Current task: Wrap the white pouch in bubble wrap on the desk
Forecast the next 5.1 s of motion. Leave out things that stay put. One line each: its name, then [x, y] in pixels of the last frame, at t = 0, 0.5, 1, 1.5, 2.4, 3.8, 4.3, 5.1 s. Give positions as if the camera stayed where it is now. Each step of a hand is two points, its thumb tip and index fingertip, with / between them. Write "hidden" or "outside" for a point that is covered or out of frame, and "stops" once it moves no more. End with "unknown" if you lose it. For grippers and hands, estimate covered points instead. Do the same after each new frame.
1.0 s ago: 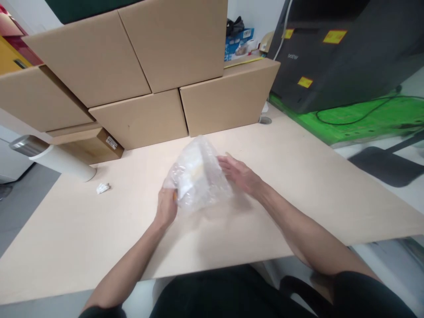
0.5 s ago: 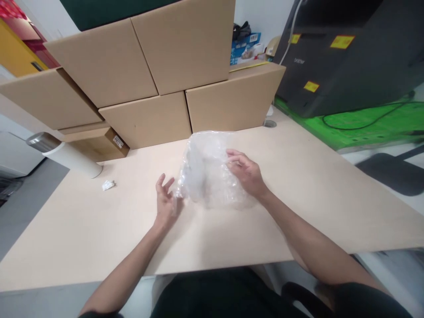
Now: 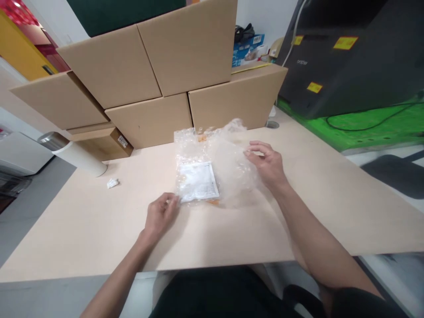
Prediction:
white pouch with gold dots: [197, 181] [197, 181] [201, 184] [167, 196] [158, 199] [186, 188] [226, 171] [231, 211]
clear bubble wrap sheet: [217, 166] [204, 176] [209, 170] [204, 174] [203, 176] [214, 173] [223, 161] [233, 213]
left hand: [176, 197]/[175, 200] [164, 253]/[163, 278] [192, 192]/[185, 197] [159, 206]/[152, 214] [150, 206]/[146, 212] [172, 186]/[167, 180] [235, 186]/[238, 168] [204, 166]/[214, 162]
right hand: [245, 153]/[246, 152] [253, 162]/[254, 163] [253, 164]/[253, 164] [254, 158]/[255, 156] [168, 214]/[166, 204] [192, 190]/[196, 194] [239, 176]/[233, 166] [236, 190]/[228, 185]

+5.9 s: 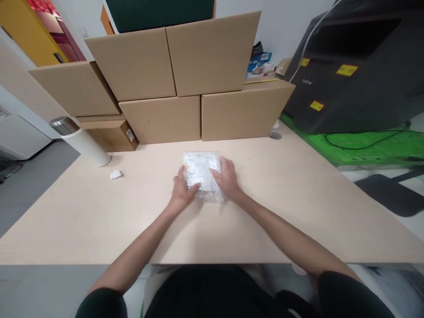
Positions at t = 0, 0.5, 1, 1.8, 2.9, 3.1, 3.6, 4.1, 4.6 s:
white pouch with gold dots: [202, 171] [203, 172] [203, 172] [204, 173] [202, 165] [199, 169] [170, 181] stops
clear bubble wrap sheet: [203, 176] [204, 178] [206, 178] [205, 177] [207, 169] [206, 173] [190, 175] [193, 174] [175, 176]
left hand: [201, 183]/[182, 166] [197, 187]/[193, 174] [197, 190]/[195, 165] [198, 190]/[192, 165] [202, 182]/[202, 187] [190, 177]/[190, 182] [143, 208]/[135, 206] [152, 203]/[152, 201] [125, 211]/[117, 208]
right hand: [212, 168]/[216, 160] [213, 187]/[213, 162] [216, 191]/[214, 162] [216, 189]/[215, 161] unknown

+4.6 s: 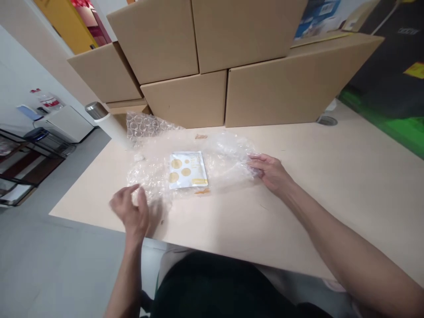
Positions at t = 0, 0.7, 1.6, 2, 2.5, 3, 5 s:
white pouch with gold dots: [187, 170] [164, 186] [151, 197] [148, 199] [145, 198] [147, 185] [217, 161]
clear bubble wrap sheet: [192, 162] [193, 166] [196, 168] [194, 168] [192, 169] [196, 163] [216, 152]
left hand: [144, 190]/[138, 187] [146, 191]/[144, 199] [138, 212]/[140, 221] [136, 212]/[134, 211] [134, 211]/[134, 215] [136, 203]/[145, 192] [235, 182]/[231, 168]
right hand: [247, 164]/[250, 158] [252, 165]/[253, 157] [254, 151]/[253, 144] [168, 212]/[161, 200] [162, 209]/[158, 198] [163, 203]/[160, 190] unknown

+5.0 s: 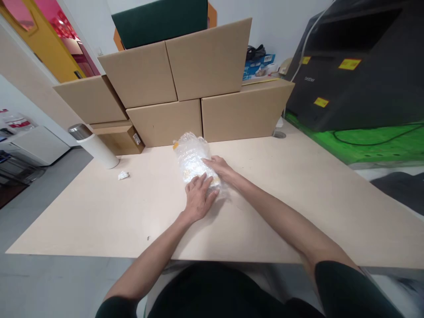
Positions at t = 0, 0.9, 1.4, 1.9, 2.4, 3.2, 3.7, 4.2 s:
white pouch with gold dots: [199, 172] [202, 194] [197, 187] [201, 183] stops
clear bubble wrap sheet: [197, 164] [204, 197] [200, 192] [203, 187] [200, 187] stops

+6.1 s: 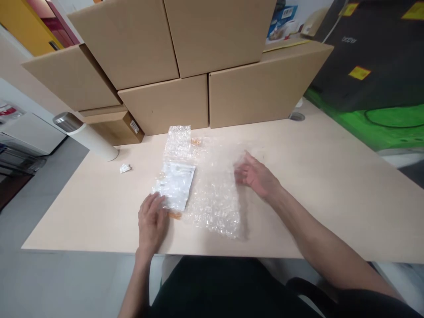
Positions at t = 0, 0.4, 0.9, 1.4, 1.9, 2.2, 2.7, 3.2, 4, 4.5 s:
white pouch with gold dots: [176, 185] [176, 185] [176, 185] [181, 180] [167, 188] [165, 189] [165, 183] [198, 180] [213, 175] [238, 173]
clear bubble wrap sheet: [205, 181] [204, 177] [201, 185] [201, 185] [201, 185] [201, 185] [202, 182] [219, 173] [230, 173] [240, 165]
left hand: [162, 208]/[162, 197] [145, 205]/[137, 202] [175, 201]/[175, 198] [165, 198]/[163, 189] [145, 204]/[138, 198] [138, 204]/[132, 198] [158, 208]/[160, 201] [215, 207]/[222, 197] [213, 188]/[202, 164] [264, 198]/[262, 181]
right hand: [245, 152]/[239, 157] [259, 149]/[266, 152] [217, 178]/[217, 175] [192, 187]/[193, 173] [180, 191]/[178, 186] [175, 192]/[171, 183] [173, 187]/[170, 190] [214, 181]/[210, 186] [222, 171]/[211, 169] [269, 169]/[265, 166]

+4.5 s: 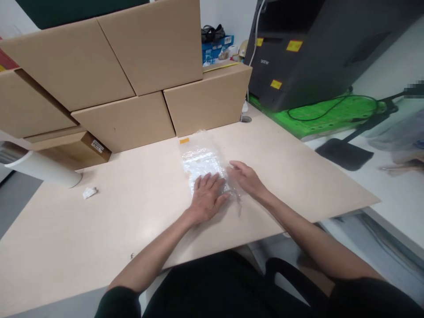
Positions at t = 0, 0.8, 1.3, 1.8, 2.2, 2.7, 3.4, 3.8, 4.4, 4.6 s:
white pouch with gold dots: [205, 177] [202, 201] [189, 177] [188, 176] [189, 177] [188, 175] [188, 175] [186, 171] [168, 177] [173, 183]
clear bubble wrap sheet: [206, 170] [206, 204] [193, 182] [192, 181] [191, 180] [190, 180] [190, 177] [188, 175] [185, 171] [194, 168]
left hand: [227, 195]/[226, 180] [161, 172]/[180, 165] [176, 176]/[166, 166] [185, 194]/[173, 165] [183, 199]/[173, 166] [181, 198]/[173, 167] [189, 205]/[180, 168] [183, 189]/[187, 173] [158, 195]/[152, 186] [163, 205]/[138, 190]
right hand: [227, 169]/[226, 166] [203, 189]/[200, 181] [194, 163]/[200, 156] [199, 189]/[193, 161] [203, 193]/[196, 162] [203, 192]/[196, 162] [205, 167]/[207, 155] [204, 170]/[199, 164] [208, 174]/[204, 162] [211, 172]/[206, 159]

